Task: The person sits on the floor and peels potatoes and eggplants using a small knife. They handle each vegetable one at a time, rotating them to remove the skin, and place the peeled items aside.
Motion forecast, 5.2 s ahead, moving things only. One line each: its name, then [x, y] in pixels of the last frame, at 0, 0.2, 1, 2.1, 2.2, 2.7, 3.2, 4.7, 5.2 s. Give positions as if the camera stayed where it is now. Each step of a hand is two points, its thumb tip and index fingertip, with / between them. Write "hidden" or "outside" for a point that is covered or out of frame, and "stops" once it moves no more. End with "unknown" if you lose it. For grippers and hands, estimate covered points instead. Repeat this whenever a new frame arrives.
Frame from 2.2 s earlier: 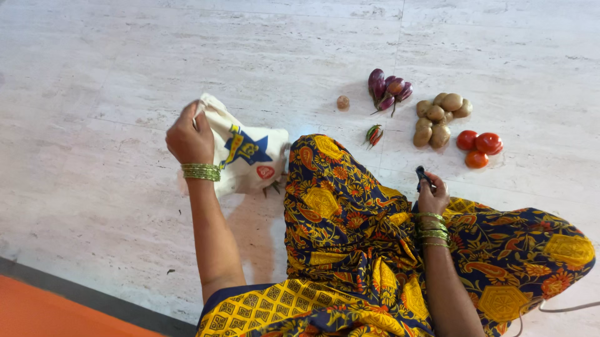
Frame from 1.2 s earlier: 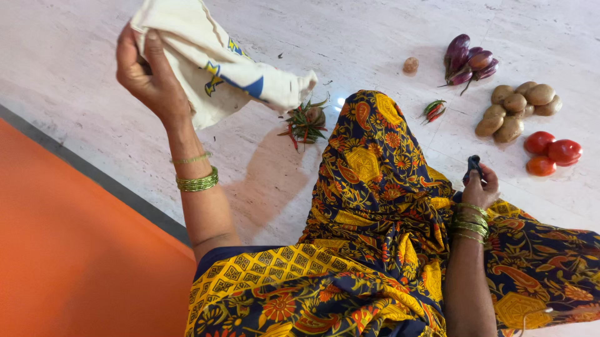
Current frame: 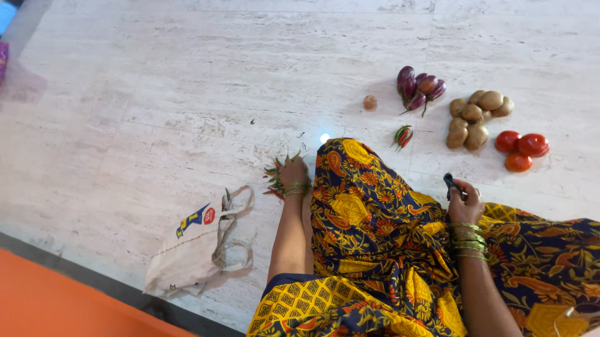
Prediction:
small dark blue cloth: [451, 183] [436, 194] [429, 211] [440, 214] [440, 209] [451, 211] [446, 244] [495, 159] [459, 156]
large potato: [297, 166] [299, 163] [292, 232] [300, 227] hidden hidden hidden [471, 147] [467, 140]
left hand: [305, 170]/[299, 163] [304, 166]/[293, 152] [301, 229]/[292, 222] [307, 227]/[296, 222] [307, 228]/[297, 223] [308, 229]/[297, 225] [302, 229]/[289, 225] [425, 137]/[459, 147] [431, 139]/[457, 145]
right hand: [453, 189]/[455, 182] [440, 198]/[440, 191] [433, 216]/[438, 214] [442, 221]/[449, 213] [434, 216]/[450, 209] [453, 216]/[466, 212] [453, 242]/[459, 244] [499, 158]/[503, 151] [469, 168]/[463, 154]

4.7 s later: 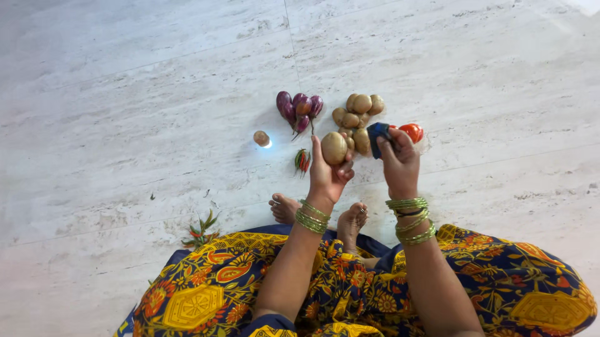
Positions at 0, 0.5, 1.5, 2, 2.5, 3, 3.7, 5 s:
small dark blue cloth: [379, 138] [339, 151] [328, 155] [344, 139] [341, 141] [334, 139] [333, 144] [339, 152]
left hand: [312, 135]/[345, 136] [319, 134]/[345, 132] [316, 142]/[338, 134] [338, 145]/[356, 137] [334, 152]/[356, 144] [314, 145]/[338, 138] [314, 141]/[339, 138] [327, 142]/[349, 144]
right hand: [381, 137]/[383, 128] [352, 159]/[339, 149] [334, 169]/[327, 150] [350, 147]/[345, 129] [347, 152]/[345, 136] [341, 153]/[337, 138] [340, 155]/[340, 144] [347, 163]/[345, 155]

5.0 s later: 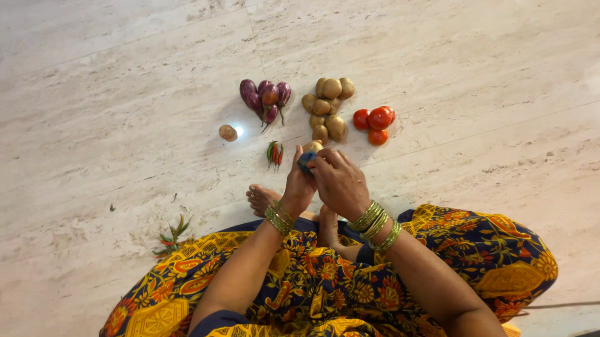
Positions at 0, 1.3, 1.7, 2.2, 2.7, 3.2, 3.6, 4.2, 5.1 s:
small dark blue cloth: [307, 161] [325, 153] [317, 152] [311, 154] [304, 167] [300, 169] [320, 151] [327, 157] [310, 168]
large potato: [312, 151] [318, 159] [315, 165] [314, 167] [313, 157] stops
right hand: [316, 171]/[312, 163] [326, 161]/[325, 143] [325, 164]/[318, 153] [319, 166]/[311, 155] [316, 175]/[303, 166] [311, 176]/[302, 169] [322, 160]/[318, 150] [331, 162]/[328, 152] [318, 177]/[310, 163]

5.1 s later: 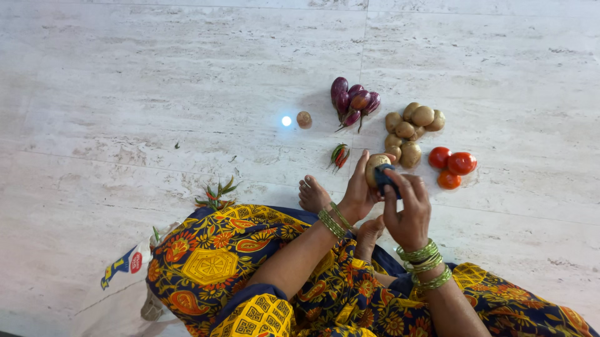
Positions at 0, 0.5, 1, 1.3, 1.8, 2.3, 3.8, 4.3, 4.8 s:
small dark blue cloth: [385, 177] [385, 178] [390, 175] [370, 169] [382, 166] [380, 180] [383, 184] [389, 187] [394, 187]
large potato: [378, 168] [373, 190] [363, 186] [367, 173] [368, 173] [370, 173] [358, 179] [362, 184] [373, 186]
left hand: [363, 154]/[389, 161] [368, 167]/[395, 166] [362, 168]/[384, 167] [351, 172]/[369, 167] [348, 160]/[366, 162] [356, 159]/[377, 163] [348, 164]/[369, 169] [344, 163]/[368, 171] [355, 166]/[377, 173]
right hand: [389, 188]/[388, 171] [394, 192]/[391, 162] [383, 190]/[397, 163] [354, 207]/[374, 171] [363, 201]/[382, 171] [375, 200]/[376, 184] [380, 201]/[379, 184] [385, 200]/[385, 184] [387, 193]/[398, 177]

